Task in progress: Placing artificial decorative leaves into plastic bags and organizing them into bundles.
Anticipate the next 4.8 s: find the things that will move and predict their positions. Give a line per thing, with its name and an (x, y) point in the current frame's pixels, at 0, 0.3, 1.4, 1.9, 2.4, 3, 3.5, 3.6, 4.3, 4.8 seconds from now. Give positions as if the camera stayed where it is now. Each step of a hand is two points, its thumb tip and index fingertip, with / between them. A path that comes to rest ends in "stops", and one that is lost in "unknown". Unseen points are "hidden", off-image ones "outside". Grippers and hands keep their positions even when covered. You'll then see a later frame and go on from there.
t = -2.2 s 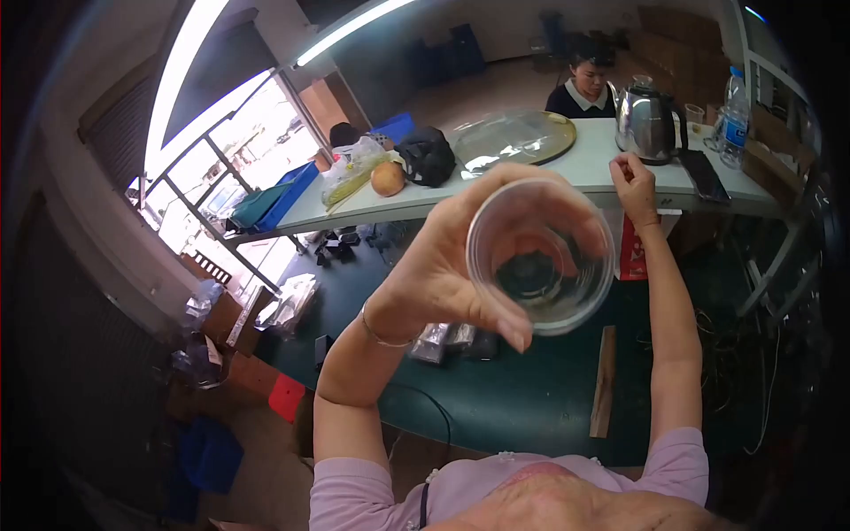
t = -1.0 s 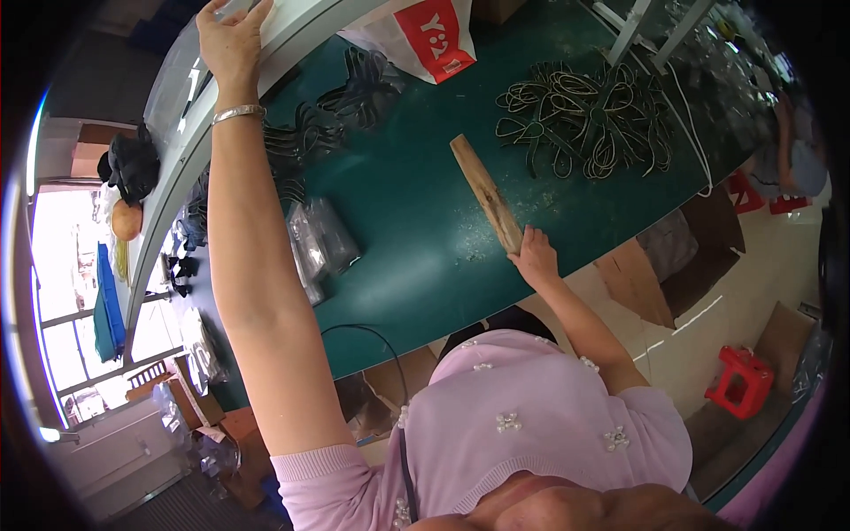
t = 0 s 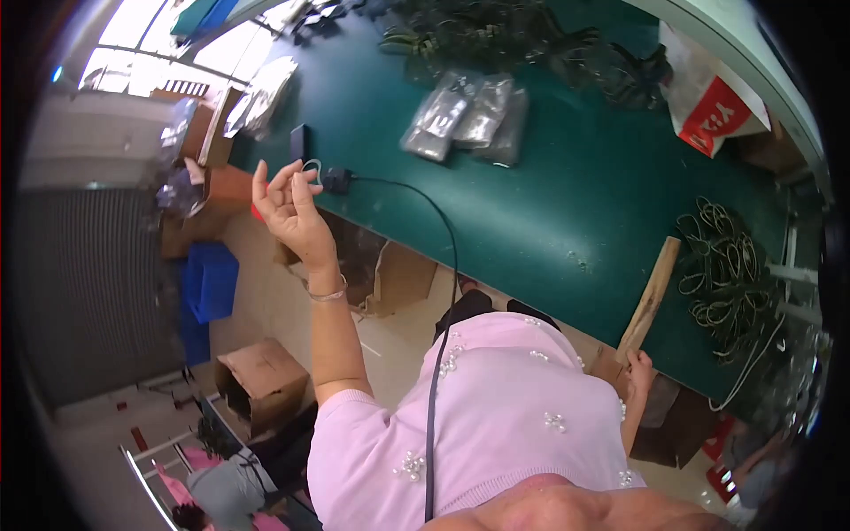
brown cardboard strip: (648, 301) (650, 276) (625, 257) stops
wide clear plastic bag: hidden hidden hidden hidden hidden (362, 261) (247, 249) (226, 238) (337, 125) (363, 105)
narrow clear plastic bag: hidden hidden hidden hidden hidden (380, 252) (303, 253) (284, 253) (277, 140) (297, 132)
left hand: (299, 176)/(263, 164) (328, 241)/(332, 238) (353, 246)/(348, 242) (379, 274)/(384, 276) (386, 272)/(391, 268) (379, 265)/(382, 260) (264, 267)/(271, 264) (240, 258)/(246, 256) (281, 114)/(279, 116) (276, 117)/(281, 109)
right hand: (628, 351)/(630, 358) (659, 301)/(668, 305) (450, 232)/(451, 226) (375, 148)/(376, 142) (373, 151)/(377, 145) (367, 160)/(370, 155) (365, 162)/(367, 157) (358, 162)/(360, 151) (366, 132)/(374, 89) (412, 128)/(418, 105)

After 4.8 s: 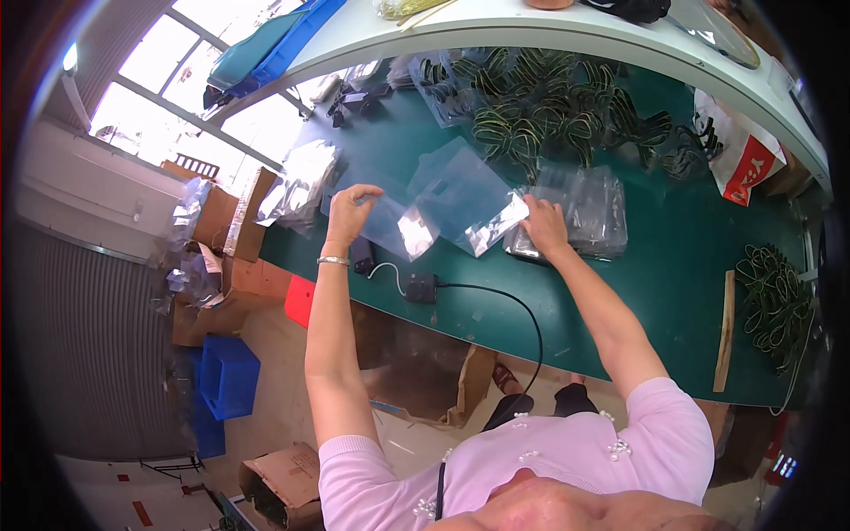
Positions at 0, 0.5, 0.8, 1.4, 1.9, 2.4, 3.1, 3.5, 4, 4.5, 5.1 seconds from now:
wide clear plastic bag: (467, 196) (459, 177) (462, 176) (461, 197) (449, 199) (467, 186) (470, 160) (474, 157) (477, 181) stops
narrow clear plastic bag: (392, 223) (418, 229) (413, 232) (388, 213) (387, 215) (385, 203) (418, 194) (435, 203) (439, 212) stops
left hand: (372, 202)/(379, 193) (416, 225)/(421, 228) (405, 236)/(412, 232) (410, 216)/(403, 212) (403, 218)/(395, 206) (408, 213)/(397, 199) (444, 203)/(434, 185) (464, 207)/(455, 187) (464, 315)/(451, 304) (392, 377)/(398, 375) (376, 392)/(382, 389)
right hand: (517, 224)/(524, 199) (495, 199)/(510, 187) (503, 182)/(519, 154) (489, 217)/(503, 194) (468, 208)/(477, 180) (481, 199)/(482, 200) (454, 195)/(458, 196) (469, 187)/(475, 187) (487, 293)/(483, 283) (529, 269)/(528, 263) (532, 272)/(533, 261)

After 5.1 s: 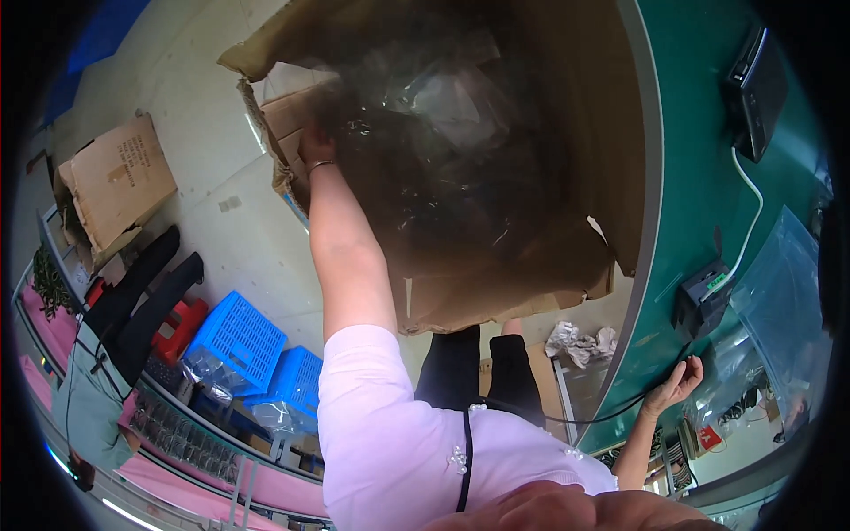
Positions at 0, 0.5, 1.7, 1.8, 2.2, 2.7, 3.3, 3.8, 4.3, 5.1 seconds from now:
clear plastic bag: hidden hidden (367, 120) (375, 110) (371, 105) (359, 118) (446, 189) (769, 468) hidden (811, 233)
clear plastic bag: hidden hidden hidden hidden hidden (328, 142) (275, 272) hidden hidden hidden
left hand: (299, 122)/(312, 121) (299, 132)/(312, 127) (333, 144)/(347, 145) (350, 130)/(363, 132) (361, 128)/(361, 134) (354, 153)/(354, 153) (362, 398)/(359, 378) unknown
right hand: (685, 366)/(694, 358) (687, 377)/(698, 369) (682, 367)/(688, 360) (684, 370)/(690, 363) (684, 372)/(690, 365) (682, 368)/(688, 361) (662, 422)/(722, 397) unknown

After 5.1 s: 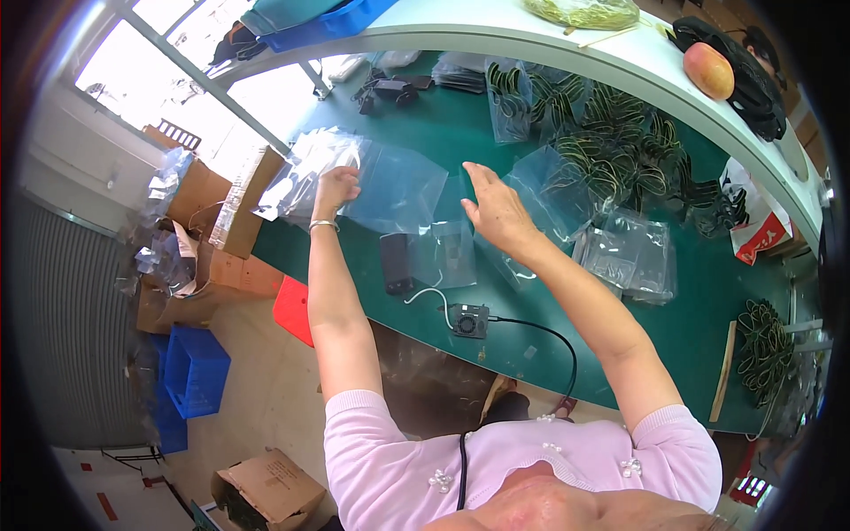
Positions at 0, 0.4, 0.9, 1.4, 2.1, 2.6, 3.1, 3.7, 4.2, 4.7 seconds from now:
brown cardboard strip: (724, 370) (724, 370) (724, 370) (735, 381) (718, 388) (725, 430) (734, 405) stops
clear plastic bag: (393, 189) (409, 167) (453, 184) stops
small clear plastic bag: hidden hidden hidden hidden (627, 249) (603, 233) (607, 236) (635, 236) (648, 244) (686, 212)
left hand: (353, 181)/(356, 171) (380, 160)/(378, 143) (513, 230)/(516, 212) (646, 316)/(643, 310) (633, 263)/(620, 253) (604, 255)/(595, 246) (609, 253)/(604, 255) (641, 254)/(635, 248) (648, 256)/(647, 264) (680, 234)/(670, 233)
right hand: (470, 202)/(475, 164) (562, 259)/(565, 223) (663, 415)/(670, 404) (716, 407)/(726, 400) (700, 422)/(704, 418) (700, 439)/(696, 436) (714, 415)/(710, 416) (709, 416)/(707, 414) (705, 409)/(703, 407) (701, 368)/(701, 362)

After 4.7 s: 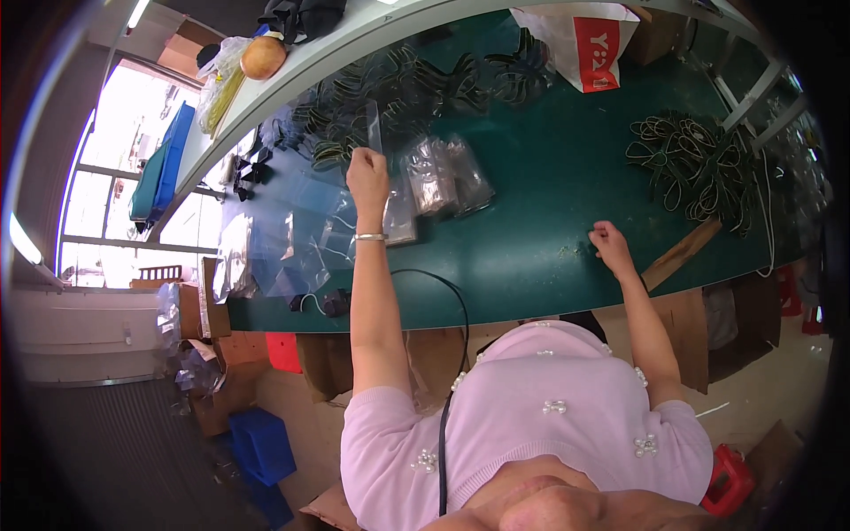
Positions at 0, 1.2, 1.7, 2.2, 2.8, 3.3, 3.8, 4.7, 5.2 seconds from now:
small clear plastic bag: (375, 133) (545, 270) (520, 260) (519, 268) (528, 255) (527, 254) (524, 246) (532, 238) (525, 240)
green gold-edged ribbon bow: hidden hidden (725, 158) (720, 156) (599, 235) (587, 236) (578, 228) stops
left hand: (377, 155)/(375, 159) (533, 255)/(526, 255) (516, 251)/(505, 247) (518, 250)/(518, 239) (532, 247)/(525, 233) (526, 248)/(528, 229) (528, 258)/(507, 231) (530, 268)/(519, 234) (528, 256)/(510, 235)
right hand: (591, 233)/(595, 226) (532, 239)/(533, 220) (704, 167)/(704, 156) (708, 157)/(723, 153) (573, 225)/(580, 207) (546, 230)/(542, 226) (542, 228)/(544, 214) (558, 255)/(555, 239) (668, 163)/(677, 144)

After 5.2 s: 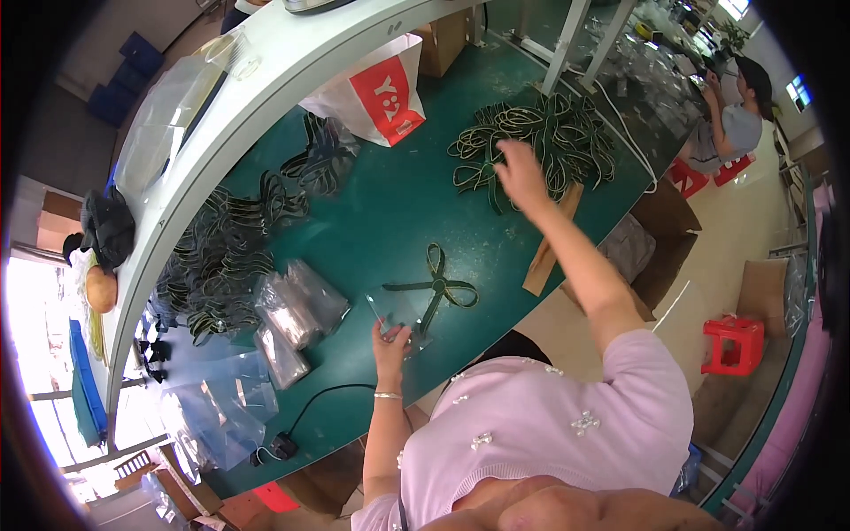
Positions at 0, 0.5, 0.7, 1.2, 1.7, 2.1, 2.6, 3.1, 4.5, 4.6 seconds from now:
green gold-edged ribbon bow: hidden (557, 112) (519, 182) (504, 264) (474, 265) (449, 275) (443, 280) (441, 281) (435, 277) (432, 279)
left hand: (408, 334)/(384, 320) (394, 324)/(386, 320) (393, 319)/(385, 315) (394, 310)/(388, 306) (390, 304)/(385, 294) (393, 309)/(388, 295) (395, 312)/(388, 294) (403, 313)/(384, 296) (420, 338)/(402, 322) (419, 337)/(401, 322)
right hand: (496, 174)/(497, 149) (545, 115)/(543, 94) (517, 185)/(526, 166) (480, 261)/(485, 236) (432, 281)/(425, 273) (412, 293)/(408, 287) (407, 296)/(404, 295) (402, 297)/(397, 286) (425, 330)/(423, 325) (423, 332)/(417, 323)

